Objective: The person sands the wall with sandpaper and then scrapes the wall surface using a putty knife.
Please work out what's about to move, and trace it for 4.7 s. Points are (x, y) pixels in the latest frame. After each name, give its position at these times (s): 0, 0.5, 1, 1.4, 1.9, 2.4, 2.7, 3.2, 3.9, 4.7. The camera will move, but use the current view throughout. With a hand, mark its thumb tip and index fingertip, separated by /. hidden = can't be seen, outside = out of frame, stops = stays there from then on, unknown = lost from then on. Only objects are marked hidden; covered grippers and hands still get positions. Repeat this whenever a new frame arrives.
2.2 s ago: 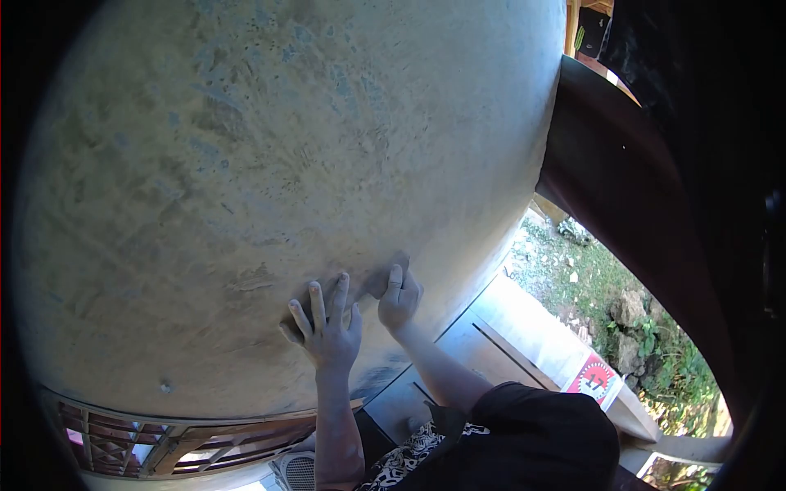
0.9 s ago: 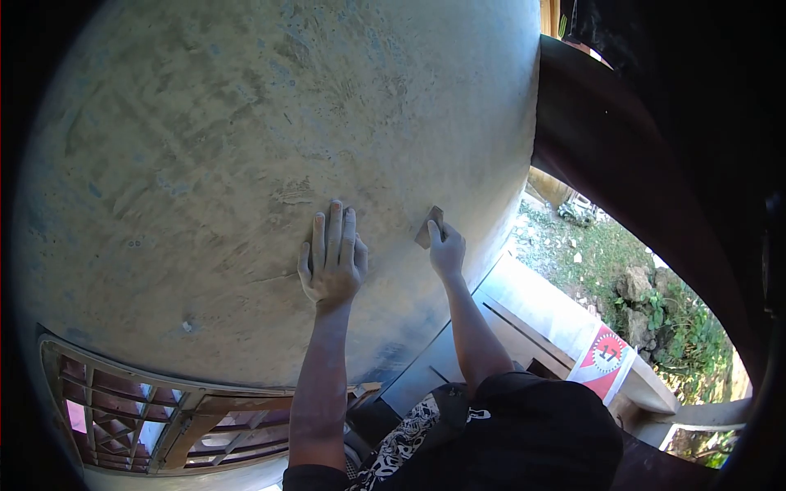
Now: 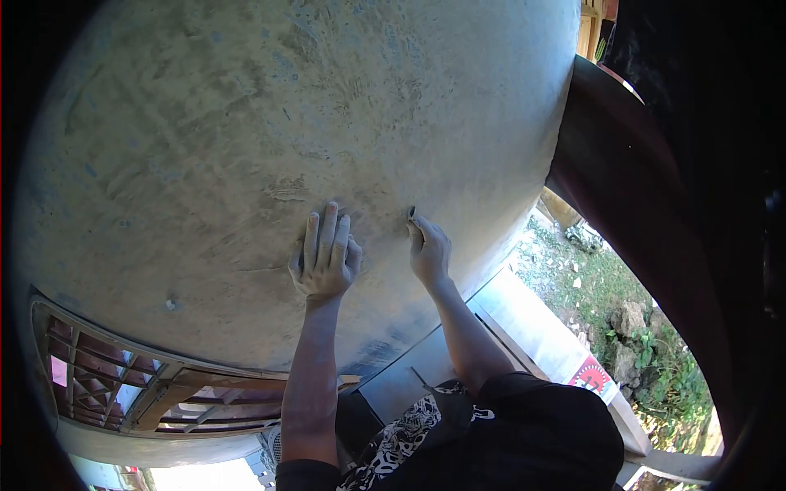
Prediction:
folded brown sandpaper: (411, 217) (416, 224) (413, 218) (416, 223) (419, 227) (412, 219) (417, 212) (420, 213) (398, 204) (427, 217)
left hand: (346, 234)/(344, 216) (358, 236)/(349, 217) (375, 237)/(365, 214) (375, 239)/(365, 215) (376, 240)/(364, 215) (376, 241)/(366, 216) (376, 240)/(365, 216) (378, 245)/(367, 218) (383, 248)/(375, 217) (382, 252)/(377, 217)
right hand: (410, 223)/(412, 224) (417, 229)/(418, 229) (414, 220)/(417, 226) (414, 225)/(417, 228) (418, 230)/(419, 230) (412, 224)/(413, 222) (412, 219)/(413, 219) (413, 224)/(414, 222) (396, 217)/(395, 211) (423, 222)/(422, 220)

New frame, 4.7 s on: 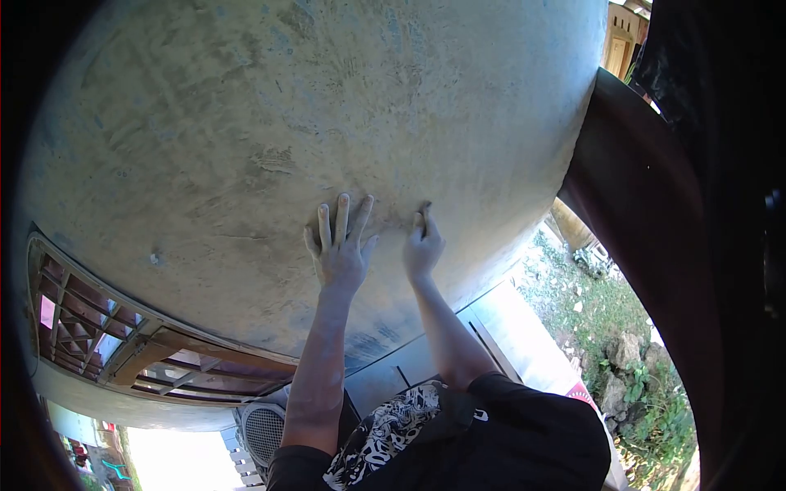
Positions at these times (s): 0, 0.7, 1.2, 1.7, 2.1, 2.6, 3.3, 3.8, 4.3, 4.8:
folded brown sandpaper: (424, 211) (388, 201) (379, 195) (387, 204) (403, 213) (412, 212) (385, 205) (401, 209) (395, 210) (407, 211)
left hand: (373, 240)/(369, 203) (359, 244)/(345, 196) (359, 244)/(347, 198) (357, 247)/(347, 200) stops
right hand: (418, 216)/(418, 214) (389, 211)/(390, 208) (380, 209)/(381, 202) (386, 216)/(386, 211) (403, 221)/(403, 219) (406, 221)/(410, 218) (386, 216)/(388, 214) (398, 218)/(400, 217) (395, 222)/(397, 213) (404, 220)/(406, 214)

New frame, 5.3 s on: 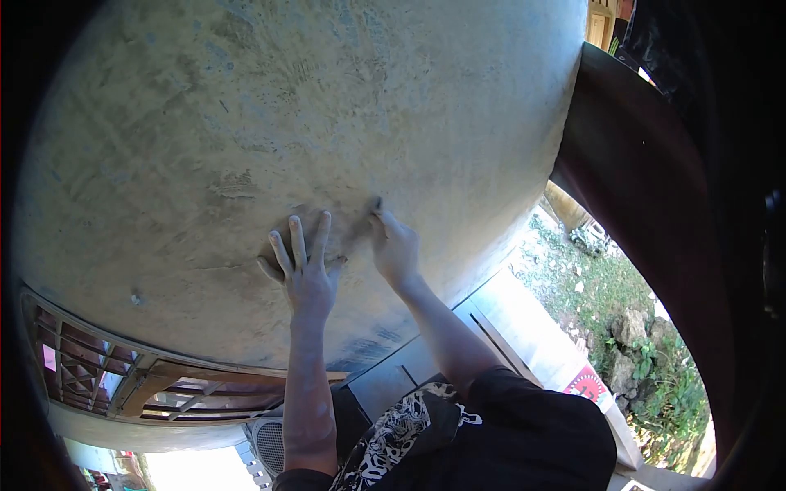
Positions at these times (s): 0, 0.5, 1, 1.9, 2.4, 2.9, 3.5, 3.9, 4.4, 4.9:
folded brown sandpaper: (377, 206) (375, 195) (372, 190) (439, 163) (444, 164) (430, 165) (401, 121) (387, 114) (387, 127) (389, 120)
right hand: (373, 218)/(372, 214) (365, 205)/(374, 217) (363, 202)/(367, 206) (432, 166)/(430, 170) (434, 169)/(433, 169) (416, 173)/(417, 169) (394, 129)/(397, 143) (373, 125)/(379, 121) (373, 139)/(382, 145) (376, 128)/(381, 128)

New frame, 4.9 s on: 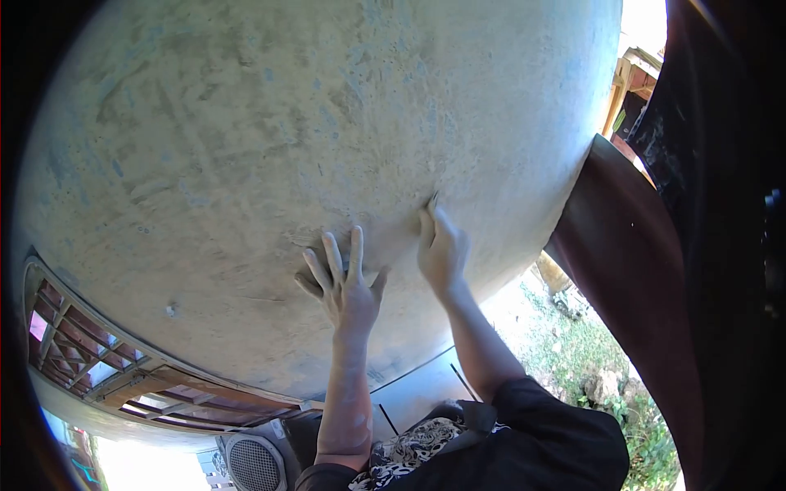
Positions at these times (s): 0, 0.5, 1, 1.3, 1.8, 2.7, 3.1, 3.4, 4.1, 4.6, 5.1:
folded brown sandpaper: (432, 203) (428, 197) (429, 196) (433, 181) (434, 177) (485, 162) (443, 207) (445, 190) (467, 186) (451, 194) (444, 185)
left hand: (385, 271)/(353, 230) (387, 272)/(358, 230) (387, 278)/(369, 239) (394, 274)/(370, 233) (399, 271)/(371, 230) (391, 283)/(367, 248) (396, 283)/(371, 251) (398, 283)/(379, 252) (397, 256)/(381, 217) (395, 270)/(386, 235) (399, 262)/(383, 220)
right hand: (421, 208)/(424, 207) (423, 206)/(427, 199) (418, 207)/(420, 199) (427, 186)/(430, 189) (428, 192)/(429, 191) (472, 172)/(469, 180) (442, 216)/(440, 217) (440, 196)/(440, 197) (466, 195)/(462, 194) (446, 205)/(443, 203) (448, 192)/(443, 194)

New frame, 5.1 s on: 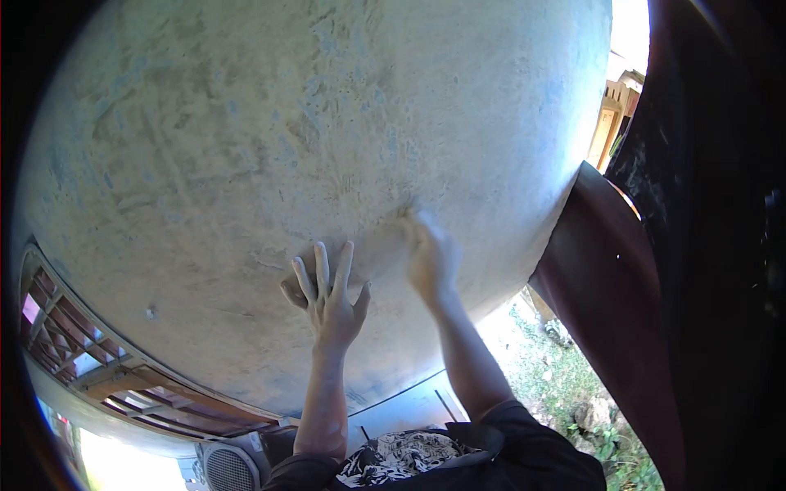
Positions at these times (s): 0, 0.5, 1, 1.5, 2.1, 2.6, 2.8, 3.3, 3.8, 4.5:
folded brown sandpaper: (409, 215) (431, 227) (451, 222) (448, 232) (453, 217) (438, 218) (441, 218) (435, 225) (448, 231) (437, 233)
left hand: (365, 289)/(347, 247) (362, 278)/(341, 232) (364, 279)/(346, 233) (364, 280)/(350, 237) (363, 281)/(353, 241) (366, 282)/(349, 242) (374, 283)/(348, 243) (380, 279)/(347, 243) (378, 280)/(351, 249) (378, 280)/(358, 250)
right hand: (411, 222)/(408, 224) (429, 221)/(426, 228) (455, 220)/(472, 212) (449, 226)/(470, 213) (455, 216)/(461, 205) (419, 226)/(430, 206) (418, 231)/(433, 210) (416, 238)/(433, 212) (430, 242)/(440, 218) (421, 248)/(430, 222)

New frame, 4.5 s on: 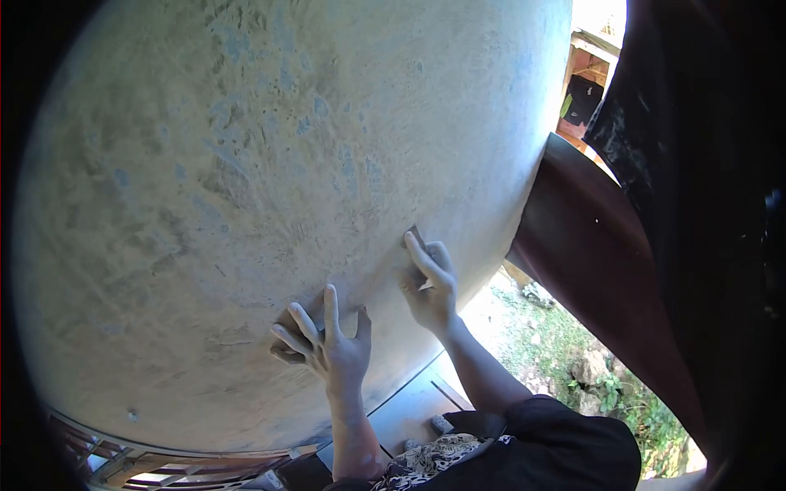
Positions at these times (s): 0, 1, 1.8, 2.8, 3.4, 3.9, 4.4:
folded brown sandpaper: (416, 249) (409, 246) (413, 238) (386, 257) (424, 230) (385, 295) (379, 325)
left hand: (359, 311)/(329, 286) (352, 321)/(325, 296) (332, 289)/(308, 265) (350, 301)/(302, 279) (351, 308)/(310, 279) (340, 321)/(313, 299) (359, 319)/(347, 297)
right hand: (401, 269)/(407, 239) (397, 252)/(421, 221) (405, 235)/(420, 209) (389, 253)/(395, 226) (421, 235)/(426, 211) (382, 305)/(377, 273) (373, 360)/(376, 298)

